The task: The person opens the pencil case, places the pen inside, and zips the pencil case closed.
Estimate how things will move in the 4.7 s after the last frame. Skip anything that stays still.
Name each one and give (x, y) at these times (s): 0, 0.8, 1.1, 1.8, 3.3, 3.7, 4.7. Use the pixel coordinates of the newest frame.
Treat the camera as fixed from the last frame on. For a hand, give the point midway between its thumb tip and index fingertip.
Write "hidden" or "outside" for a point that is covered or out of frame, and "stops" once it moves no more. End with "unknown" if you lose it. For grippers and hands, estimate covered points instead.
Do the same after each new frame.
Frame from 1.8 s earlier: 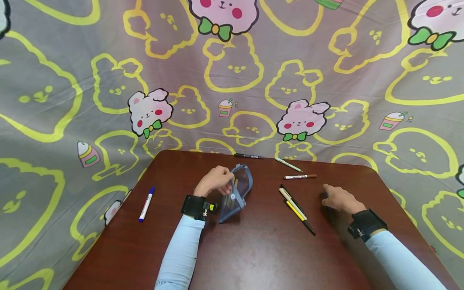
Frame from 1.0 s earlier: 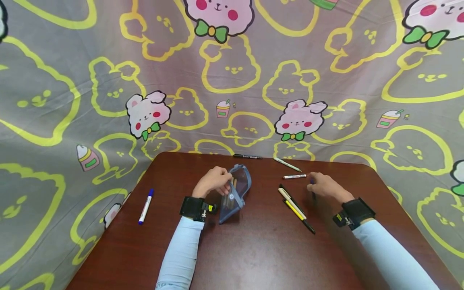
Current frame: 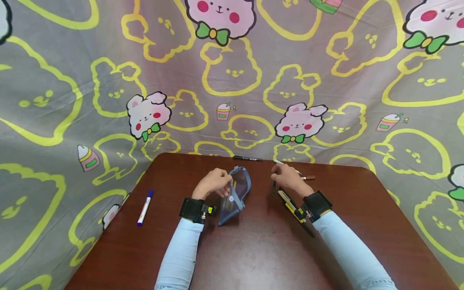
dark pen with blue cap: (274, 184) (248, 180) (240, 185) (237, 190) stops
right hand: (272, 175) (248, 171) (242, 175) (249, 176) (285, 198) (286, 206) (285, 209)

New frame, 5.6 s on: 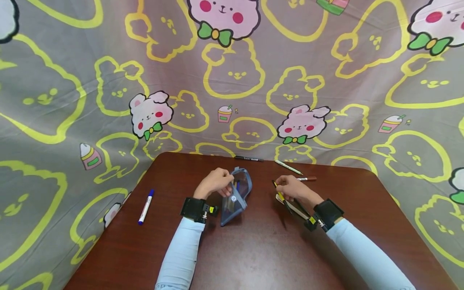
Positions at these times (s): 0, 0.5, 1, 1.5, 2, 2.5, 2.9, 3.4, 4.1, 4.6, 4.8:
yellow and black pen: (283, 201) (266, 196) (253, 191) (246, 188) (242, 187) (238, 190) hidden hidden hidden hidden hidden
right hand: (276, 187) (258, 183) (246, 182) (243, 182) (241, 182) (245, 178) (251, 180) (265, 187) (283, 193) (285, 205) (286, 207)

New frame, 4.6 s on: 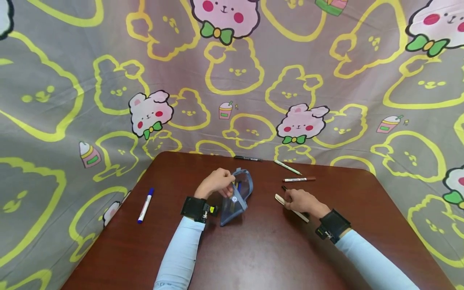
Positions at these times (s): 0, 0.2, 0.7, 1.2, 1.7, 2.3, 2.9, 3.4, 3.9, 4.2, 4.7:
cream white pen: (291, 208) (292, 207) (293, 207) (288, 202) (277, 194) (259, 189) (254, 185) (246, 184) (239, 187) hidden hidden
right hand: (285, 205) (285, 207) (287, 206) (283, 198) (273, 191) (256, 186) (251, 182) (246, 181) (244, 183) (248, 180) (259, 182)

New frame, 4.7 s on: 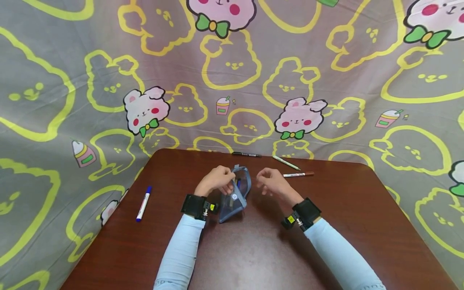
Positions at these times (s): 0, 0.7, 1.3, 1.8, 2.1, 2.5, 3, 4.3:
slim black pen: (293, 195) (293, 195) (293, 195) (294, 194) (294, 194) (294, 193) (286, 188) (247, 184)
right hand: (257, 179) (271, 184) (282, 184) (287, 187) (288, 191) (284, 191) (277, 182) (245, 178)

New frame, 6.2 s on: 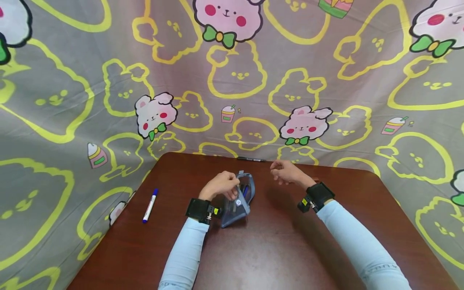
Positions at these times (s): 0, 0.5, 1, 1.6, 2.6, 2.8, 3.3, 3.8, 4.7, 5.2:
white marker with brown cap: (300, 180) (300, 180) (300, 180) (295, 181) (299, 184) (299, 184) (290, 179) (273, 176) (251, 186) (245, 189)
right hand: (272, 171) (285, 173) (294, 174) (301, 178) (303, 180) (302, 179) (296, 175) (280, 172) (257, 179) (246, 186)

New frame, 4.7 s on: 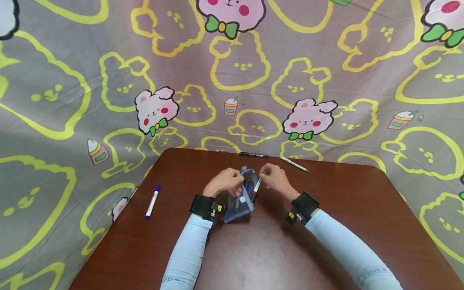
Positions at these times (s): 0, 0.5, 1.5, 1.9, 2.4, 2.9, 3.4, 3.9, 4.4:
white marker with brown cap: (257, 184) (249, 188) (250, 194) stops
right hand: (261, 175) (249, 183) (254, 175) (257, 173) (273, 169) (283, 167) (290, 164) stops

